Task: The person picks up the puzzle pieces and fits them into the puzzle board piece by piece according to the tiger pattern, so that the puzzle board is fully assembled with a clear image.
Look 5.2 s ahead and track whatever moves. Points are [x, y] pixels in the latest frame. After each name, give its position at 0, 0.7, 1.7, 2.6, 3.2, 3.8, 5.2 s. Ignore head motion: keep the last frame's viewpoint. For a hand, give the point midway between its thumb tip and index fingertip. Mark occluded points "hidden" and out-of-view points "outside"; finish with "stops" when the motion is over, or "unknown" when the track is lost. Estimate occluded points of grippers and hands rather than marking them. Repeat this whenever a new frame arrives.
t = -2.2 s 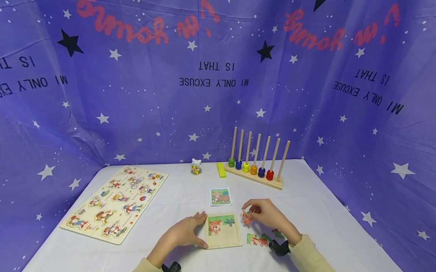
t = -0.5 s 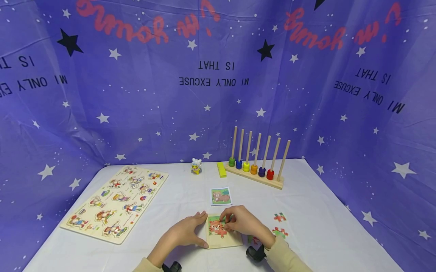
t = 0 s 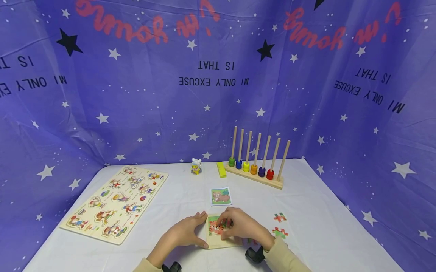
orange and teal jigsaw piece: [280, 217] [280, 217] [280, 217] [280, 217] [280, 218] [281, 218] [250, 222]
right hand: [217, 233] [219, 233] [224, 228] [266, 220] [280, 217] [283, 219] [251, 220]

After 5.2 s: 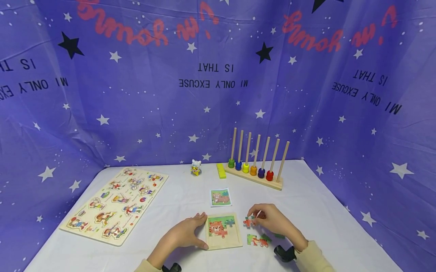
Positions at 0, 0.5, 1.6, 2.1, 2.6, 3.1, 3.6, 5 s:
orange and teal jigsaw piece: [249, 222] [235, 226] [232, 229] [232, 229] [232, 229] [232, 230] [232, 230] hidden
green corner jigsaw piece with paw: [252, 240] [252, 240] [252, 240] [252, 240] [252, 240] [252, 240] [252, 238] [229, 228]
right hand: [250, 220] [236, 224] [230, 228] [230, 230] [230, 231] [243, 234] [252, 241] [227, 231]

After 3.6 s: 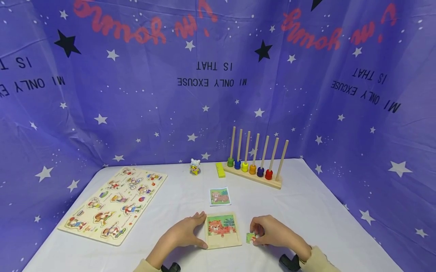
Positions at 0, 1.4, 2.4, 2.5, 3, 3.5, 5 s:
green corner jigsaw piece with paw: [251, 237] [228, 227] [214, 239] stops
right hand: [251, 240] [226, 230] [210, 237] [210, 237] [211, 237] stops

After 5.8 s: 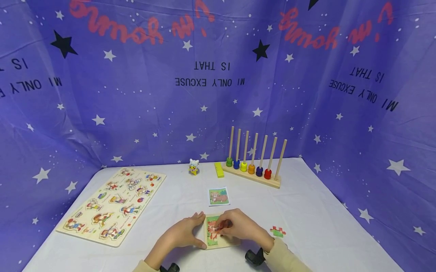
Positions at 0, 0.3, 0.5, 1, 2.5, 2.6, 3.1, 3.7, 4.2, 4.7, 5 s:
green edge jigsaw piece with orange tabs: [278, 232] [278, 232] [278, 232] [278, 232] [276, 231] [275, 231] [259, 230] [239, 234] [226, 239] [222, 239] [222, 240]
right hand: [216, 232] [228, 226] [235, 225] [257, 225] [275, 230] [273, 228] [259, 226] [238, 230] [225, 235] [220, 236] [221, 238]

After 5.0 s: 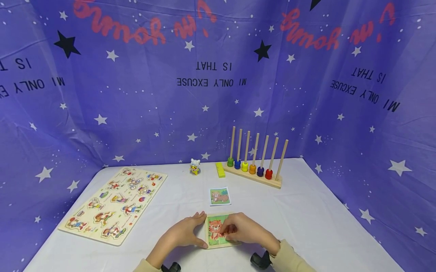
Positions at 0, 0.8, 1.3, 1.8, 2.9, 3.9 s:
green and orange striped jigsaw piece: [264, 241] [264, 241] [264, 241] [264, 241] [264, 240] [264, 232]
right hand: [222, 238] [222, 239] [228, 239] [249, 239] [262, 242] [257, 239]

